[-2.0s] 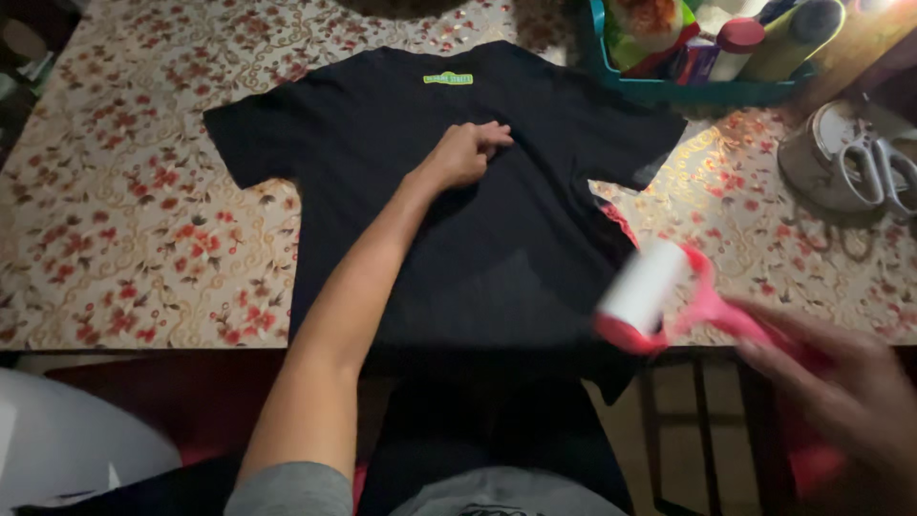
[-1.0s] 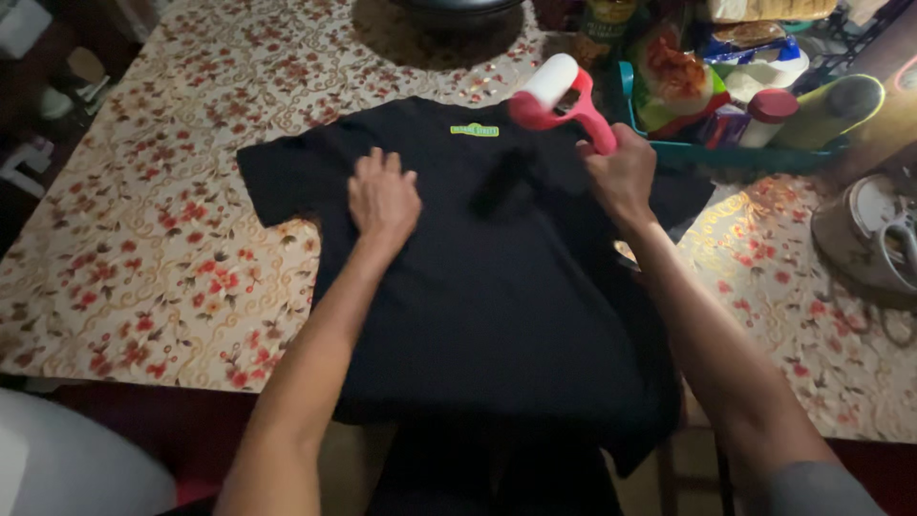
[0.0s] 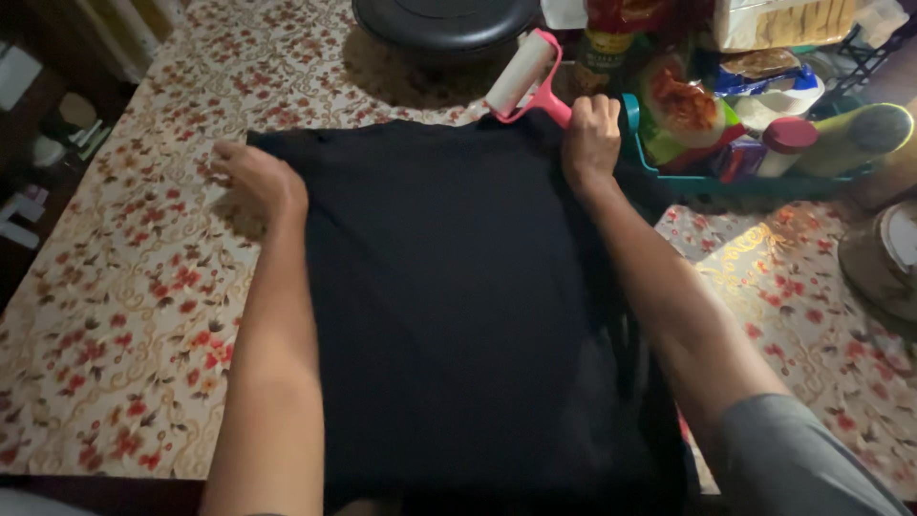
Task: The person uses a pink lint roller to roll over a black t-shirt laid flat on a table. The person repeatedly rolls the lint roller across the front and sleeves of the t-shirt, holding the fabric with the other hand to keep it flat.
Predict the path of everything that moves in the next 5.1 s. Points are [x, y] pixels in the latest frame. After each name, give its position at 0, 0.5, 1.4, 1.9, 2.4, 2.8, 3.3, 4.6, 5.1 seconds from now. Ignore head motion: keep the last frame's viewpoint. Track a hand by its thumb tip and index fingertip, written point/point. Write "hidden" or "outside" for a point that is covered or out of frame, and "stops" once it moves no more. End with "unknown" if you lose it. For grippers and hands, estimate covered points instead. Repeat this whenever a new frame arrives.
pink lint roller: [536, 86] [497, 195] [566, 416] [575, 352] [712, 451] [588, 280] [614, 307] [467, 383] [605, 457]
black t-shirt: [461, 280] [477, 292] [472, 302] stops
left hand: [269, 156]/[231, 149] [422, 196]/[413, 171] [425, 237]/[415, 206] [512, 206]/[521, 182] [511, 201]/[523, 182] [510, 203]/[522, 182] [508, 204]/[521, 183] [356, 220]/[347, 194] [351, 215]/[345, 186]
right hand: [580, 117]/[578, 111] [520, 236]/[541, 249] [604, 468]/[604, 416] [600, 391]/[608, 344] outside/[754, 457] [625, 317]/[632, 274] [649, 350]/[651, 303] [503, 432]/[501, 381] outside/[660, 452]

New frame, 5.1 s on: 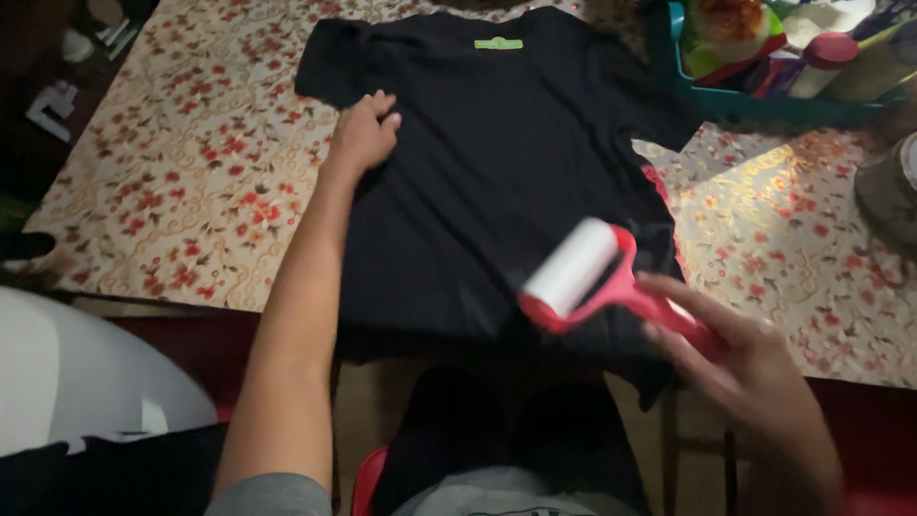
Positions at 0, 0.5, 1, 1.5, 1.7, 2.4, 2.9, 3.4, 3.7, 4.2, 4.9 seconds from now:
pink lint roller: [599, 284] [430, 196] [405, 202] [539, 343] [580, 242] [650, 323] [629, 272] [697, 221] [713, 211] [617, 191] [649, 301]
black t-shirt: [502, 183] [502, 183] [502, 183] [502, 183] [502, 183] [502, 183] [499, 184] [523, 189] [535, 181] stops
left hand: [395, 118]/[391, 93] [366, 124]/[351, 124] [364, 123]/[354, 126] [353, 111]/[346, 118] [424, 127]/[424, 119] [506, 160]/[499, 132] [611, 170]/[622, 152] [626, 129]/[636, 111] [556, 150]/[555, 113] [466, 114]/[453, 86] [560, 142]/[567, 124]
right hand: [642, 330]/[643, 279] [458, 229]/[456, 188] [424, 240]/[426, 204] [592, 377]/[581, 327] [615, 281]/[618, 240] [693, 380]/[695, 331] [676, 322]/[661, 300] [725, 272]/[722, 253] [738, 257]/[729, 238] [638, 237]/[650, 208] [678, 352]/[685, 308]

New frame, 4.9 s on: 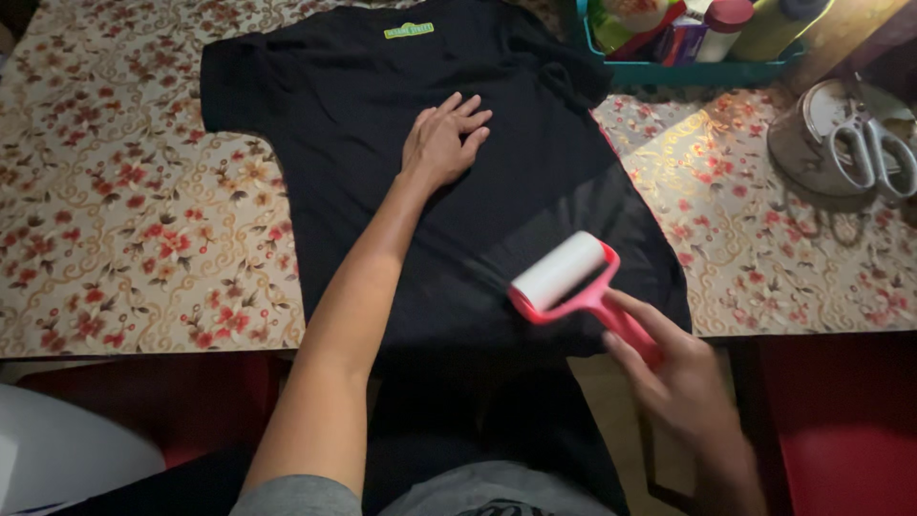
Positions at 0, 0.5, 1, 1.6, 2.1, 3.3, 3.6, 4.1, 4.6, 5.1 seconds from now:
pink lint roller: [577, 290] [673, 269] [562, 186] [668, 298] [491, 133] [585, 170] [552, 153] [520, 112] [462, 77] [474, 82]
black t-shirt: [458, 175] [458, 175] [458, 175] [458, 175] [458, 175] [458, 175] [458, 175] [448, 181] [400, 201] [410, 194]
left hand: [482, 134]/[488, 114] [484, 133]/[488, 114] [482, 134]/[488, 115] [479, 137]/[486, 118] [412, 111]/[432, 89] [439, 191]/[425, 149] [398, 235]/[380, 222] [318, 223]/[298, 228] [269, 164]/[261, 156] [309, 116]/[287, 87]
right hand: [609, 338]/[612, 293] [719, 329]/[726, 285] [584, 221]/[593, 186] [722, 348]/[716, 300] [518, 161]/[525, 124] [609, 217]/[612, 204] [568, 187]/[580, 186] [531, 149]/[556, 137] [473, 128]/[490, 112] [511, 104]/[514, 100]

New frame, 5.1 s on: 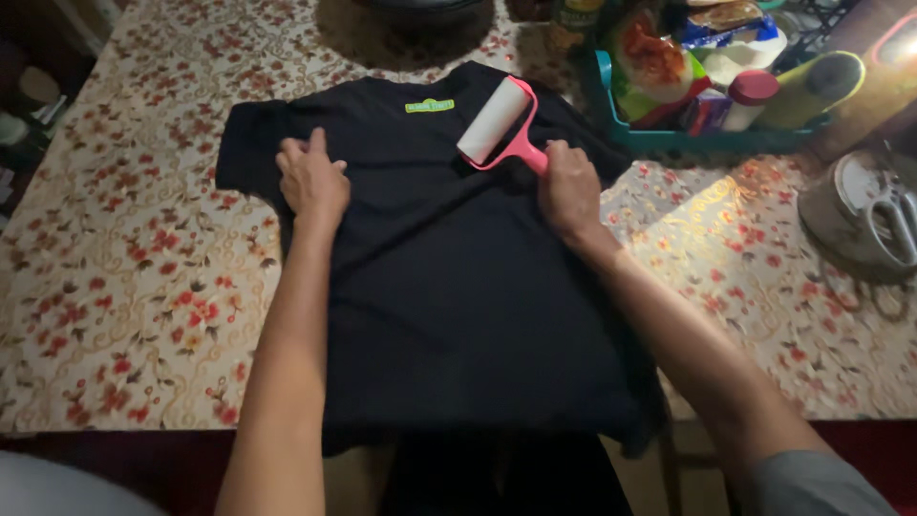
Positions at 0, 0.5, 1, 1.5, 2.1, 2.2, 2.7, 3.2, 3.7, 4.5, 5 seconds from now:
pink lint roller: [509, 133] [558, 78] [497, 167] [564, 208] [515, 268] [531, 278] [654, 345] [423, 247] [499, 329] [534, 283] [610, 356]
black t-shirt: [444, 251] [464, 242] stops
left hand: [341, 164]/[321, 136] [340, 131]/[334, 116] [413, 168]/[444, 139] [437, 154]/[469, 125] [447, 170]/[482, 150] [447, 171]/[484, 151] [447, 176]/[483, 149] [350, 192]/[358, 167] [339, 193]/[348, 170] [449, 201]/[451, 171] [457, 202]/[458, 175]
right hand: [546, 156]/[549, 152] [566, 122]/[573, 120] [519, 195]/[535, 169] [588, 235]/[601, 203] [539, 299]/[553, 268] [561, 311]/[573, 280] [696, 390]/[694, 348] [449, 275]/[453, 237] [534, 369]/[535, 327] [576, 329]/[580, 285] [661, 408]/[653, 359]

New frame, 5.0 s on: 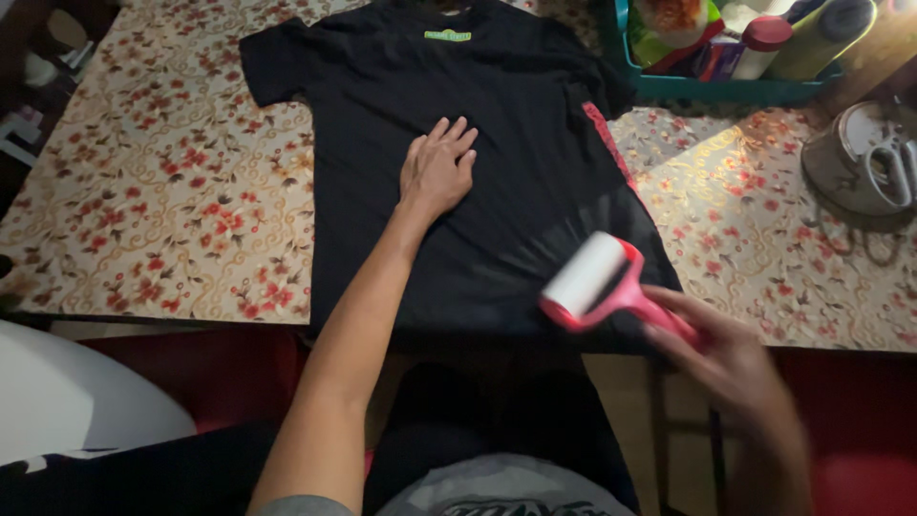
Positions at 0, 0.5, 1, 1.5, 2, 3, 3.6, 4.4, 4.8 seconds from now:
pink lint roller: [608, 290] [727, 230] [694, 194] [478, 185] [582, 261] [561, 215] [597, 137] [561, 75] [508, 102]
black t-shirt: [466, 172] [466, 172] [500, 189] [502, 183] [502, 183] [502, 183] [501, 191] [493, 177] [484, 161]
left hand: [472, 155]/[474, 130] [580, 139]/[568, 112] [553, 154]/[548, 132] [412, 150]/[400, 122] [414, 159]/[393, 127] [412, 158]/[392, 129] [365, 154]/[335, 152] [349, 85]/[335, 92] [388, 160]/[374, 138]
right hand: [651, 334]/[647, 293] [771, 285]/[758, 273] [724, 246]/[691, 237] [508, 211]/[515, 182] [625, 299]/[629, 266] [596, 242]/[603, 207] [601, 185]/[615, 175] [593, 110]/[596, 107] [527, 124]/[544, 106]

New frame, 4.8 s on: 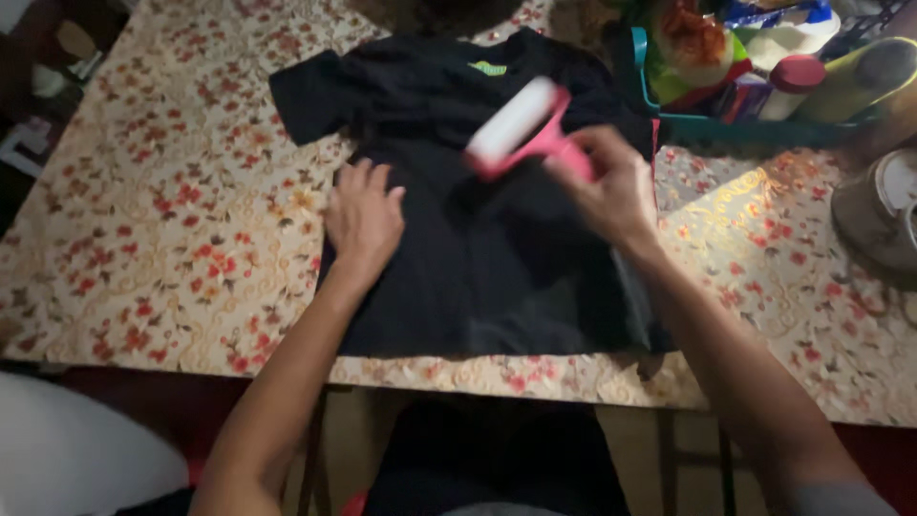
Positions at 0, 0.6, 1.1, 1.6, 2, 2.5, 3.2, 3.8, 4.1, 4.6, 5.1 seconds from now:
pink lint roller: [530, 138] [538, 263] [685, 278] [434, 265] [586, 285] [481, 309] [551, 298] [596, 236] [529, 246] [568, 267] [632, 268]
black t-shirt: [502, 198] [497, 211] [497, 211] [497, 211] [497, 211] [497, 211] [497, 211] [483, 206] [477, 211] [480, 217] [471, 214]
left hand: [398, 190]/[385, 167] [379, 223]/[362, 189] [380, 225]/[362, 191] [321, 251]/[302, 259] [324, 252]/[304, 260] [321, 255]/[303, 263] [301, 247]/[285, 258] [329, 205]/[277, 204] [305, 178]/[280, 183] [331, 190]/[291, 184] [313, 192]/[278, 188]
right hand: [551, 162]/[569, 142] [575, 282]/[575, 260] [748, 296]/[738, 267] [461, 280]/[469, 253] [626, 295]/[626, 264] [518, 326]/[521, 295] [593, 316]/[596, 291] [640, 258]/[646, 234] [563, 260]/[576, 243] [603, 276]/[616, 259] [677, 280]/[683, 257]

